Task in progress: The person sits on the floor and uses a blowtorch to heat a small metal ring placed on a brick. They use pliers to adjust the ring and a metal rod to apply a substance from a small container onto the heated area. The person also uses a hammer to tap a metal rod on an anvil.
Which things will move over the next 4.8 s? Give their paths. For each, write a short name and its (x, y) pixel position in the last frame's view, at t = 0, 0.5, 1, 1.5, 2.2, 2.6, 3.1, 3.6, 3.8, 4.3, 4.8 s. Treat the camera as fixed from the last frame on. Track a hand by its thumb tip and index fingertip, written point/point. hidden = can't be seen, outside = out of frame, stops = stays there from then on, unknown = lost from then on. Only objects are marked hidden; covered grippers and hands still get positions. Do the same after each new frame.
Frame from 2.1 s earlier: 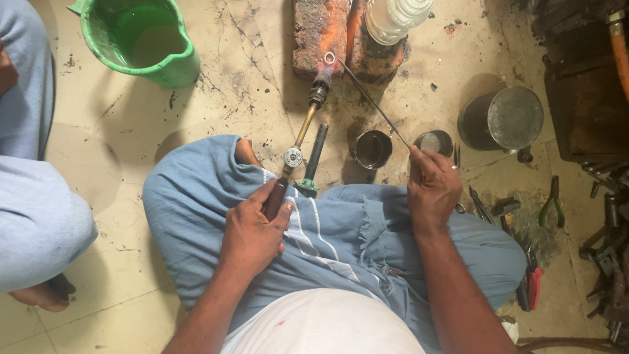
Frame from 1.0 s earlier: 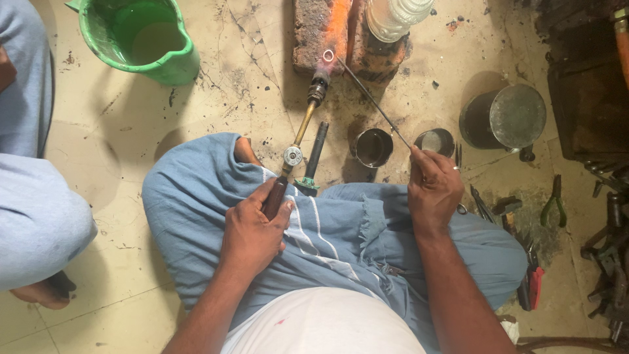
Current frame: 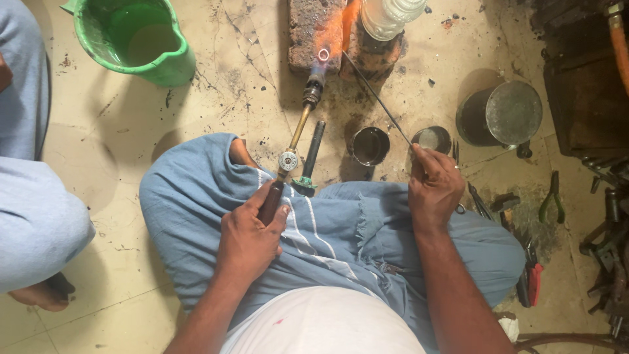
brass blowtorch with dark handle: (290, 155) (287, 156) (206, 134) (251, 145) (211, 107) (175, 79) (220, 75) (208, 65) stops
long thin metal rod: (390, 116) (411, 136) (482, 136) (454, 129) (456, 133) stops
left hand: (287, 208)/(273, 181) (285, 209)/(273, 182) (237, 201)/(225, 169) (270, 211)/(261, 170) (235, 188)/(228, 155) (189, 136)/(177, 119) (217, 119)/(201, 103) (208, 95)/(185, 75) (208, 93)/(187, 78) (165, 142)/(152, 138) (164, 156)/(146, 143)
right hand: (417, 159)/(415, 145) (427, 164)/(427, 150) (495, 168)/(499, 159) (439, 148)/(445, 128) (198, 146)/(175, 115) (289, 167)/(302, 117) (421, 197)/(437, 180) (391, 196)/(406, 181) (397, 198)/(408, 184) (500, 149)/(501, 143) (389, 291)/(385, 265)

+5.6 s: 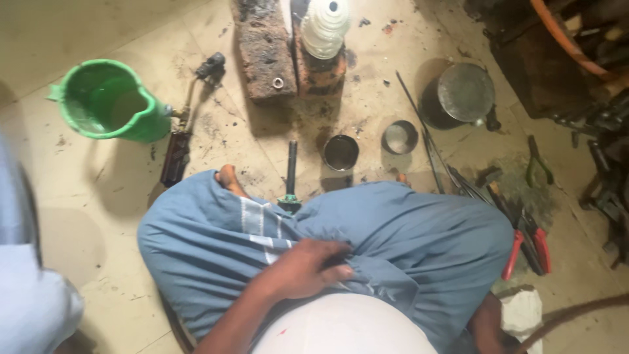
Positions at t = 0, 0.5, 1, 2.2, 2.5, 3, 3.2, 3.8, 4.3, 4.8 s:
brass blowtorch with dark handle: (185, 116) (187, 116) (194, 117) (215, 109) stops
small metal ring: (278, 84) (278, 84) (278, 84) (278, 84) (284, 83) (286, 88) (285, 86) (284, 84) (287, 93) (287, 93)
steel tweezers: hidden hidden hidden (312, 95) (315, 99) (318, 115) (318, 115) (309, 114) (314, 126) (316, 118)
left hand: (348, 266)/(346, 244) (177, 168)/(156, 153) (197, 155)/(176, 138) (180, 187)/(159, 172) (178, 187)/(157, 173) stops
right hand: (462, 282)/(471, 275) (436, 173)/(445, 163) (429, 177)/(443, 165) (335, 110)/(324, 96) (332, 109)/(330, 99) (330, 126)/(327, 121) (330, 126)/(327, 120) (317, 118)/(314, 117) (320, 135)/(319, 134) (329, 133)/(331, 126)

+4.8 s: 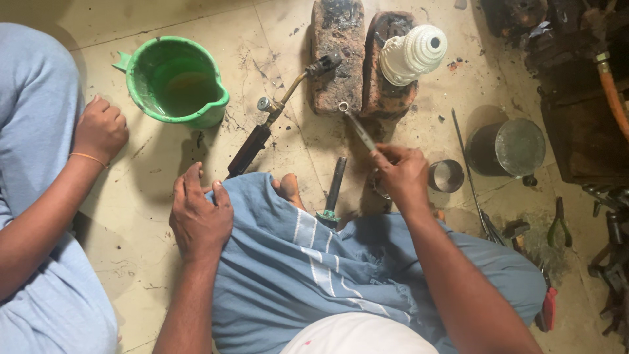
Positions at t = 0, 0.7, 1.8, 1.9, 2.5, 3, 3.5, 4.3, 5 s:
small metal ring: (343, 106) (313, 86) (304, 143) (318, 164) (368, 196) (415, 227) (382, 271) hidden hidden
steel tweezers: (366, 138) (340, 100) (342, 158) (368, 180) hidden hidden hidden hidden hidden
black rod with green flange: (335, 188) (335, 188) (335, 188) (335, 188) (335, 188) (335, 188) (335, 188) (326, 159) (361, 168)
left hand: (217, 184)/(198, 165) (225, 180)/(206, 162) (255, 146)/(267, 136) (281, 140)/(317, 150) (342, 195)/(344, 193) (426, 241)/(433, 233) (387, 279)/(391, 245) (343, 172)/(335, 158) (278, 141)/(266, 128)
right hand: (377, 156)/(378, 149) (360, 117)/(357, 107) (373, 184)/(362, 165) (386, 201)/(380, 182) (536, 288)/(561, 282) outside (400, 318)/(418, 295) (401, 266)/(397, 256) (577, 193)/(554, 186)

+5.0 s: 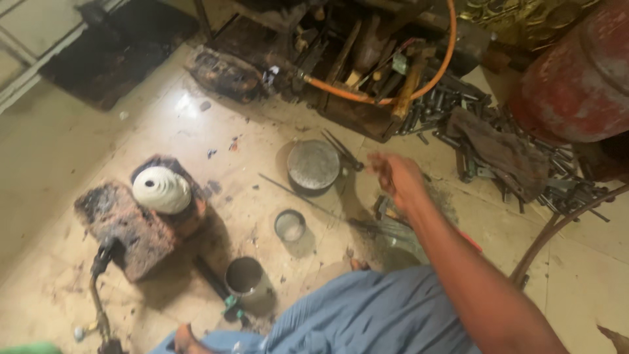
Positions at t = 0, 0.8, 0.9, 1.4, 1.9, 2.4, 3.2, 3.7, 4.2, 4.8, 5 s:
small metal ring: hidden hidden hidden hidden (361, 318) (314, 306) (315, 341) outside outside (220, 318) (240, 314)
tapered steel ring mandrel: hidden (392, 115) (384, 158) (340, 345) outside outside outside outside outside outside outside
small wooden-handled hammer: (404, 221) (404, 221) (404, 221) (404, 221) (404, 221) (404, 221) (404, 221) (404, 221) (411, 222) (412, 202) (421, 180)
red-handled pliers: (467, 239) (467, 239) (467, 239) (467, 239) (467, 239) (467, 239) (467, 239) (467, 239) (467, 239) (462, 212) (460, 203)
right hand: (386, 152)/(372, 159) (392, 139)/(378, 145) (386, 197)/(371, 200) (413, 353)/outside (354, 313)/(345, 309) (323, 307)/(314, 297) (326, 324)/(296, 337) outside (403, 222)/(399, 205) (406, 207)/(406, 197) (414, 179)/(410, 167)

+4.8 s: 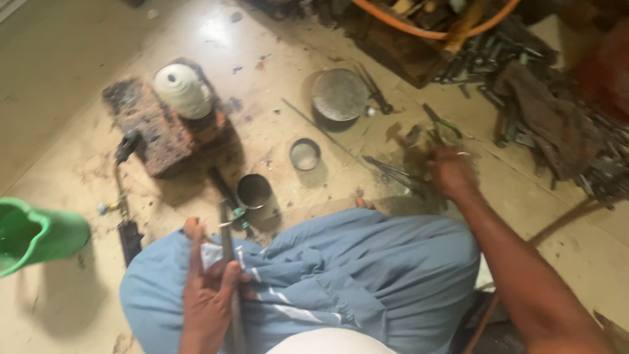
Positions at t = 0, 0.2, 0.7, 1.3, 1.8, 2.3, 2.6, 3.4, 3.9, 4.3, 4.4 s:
small metal ring: (226, 224) (244, 222) (256, 213) hidden hidden (261, 217) (271, 215) (271, 215) (268, 222) (259, 228) (257, 228)
tapered steel ring mandrel: (232, 280) (241, 281) (248, 284) (249, 290) (249, 284) (247, 288) (264, 280) (262, 287) (257, 292) (253, 284) (252, 282)
small wooden-handled hammer: (435, 157) (451, 133) (335, 193) (309, 206) (306, 222) (317, 196) (315, 191) (323, 189) (326, 196) (402, 185) (407, 187)
red-handled pliers: (481, 168) (488, 160) (452, 155) stops
left hand: (236, 268)/(207, 234) (254, 260)/(226, 219) (263, 242)/(253, 208) (264, 242)/(258, 210) (262, 244)/(257, 210) (256, 240)/(256, 207) (264, 240)/(266, 209) (266, 234)/(273, 216) (257, 237)/(270, 220) (264, 292)/(259, 269) (262, 294)/(257, 273)
right hand: (427, 162)/(430, 153) (444, 131)/(443, 117) (330, 201)/(308, 169) (316, 205)/(286, 188) (319, 221)/(285, 204) (319, 203)/(298, 174) (312, 200)/(297, 171) (330, 205)/(298, 187) (322, 210)/(303, 192) (389, 167)/(386, 157) (392, 170)/(389, 160)

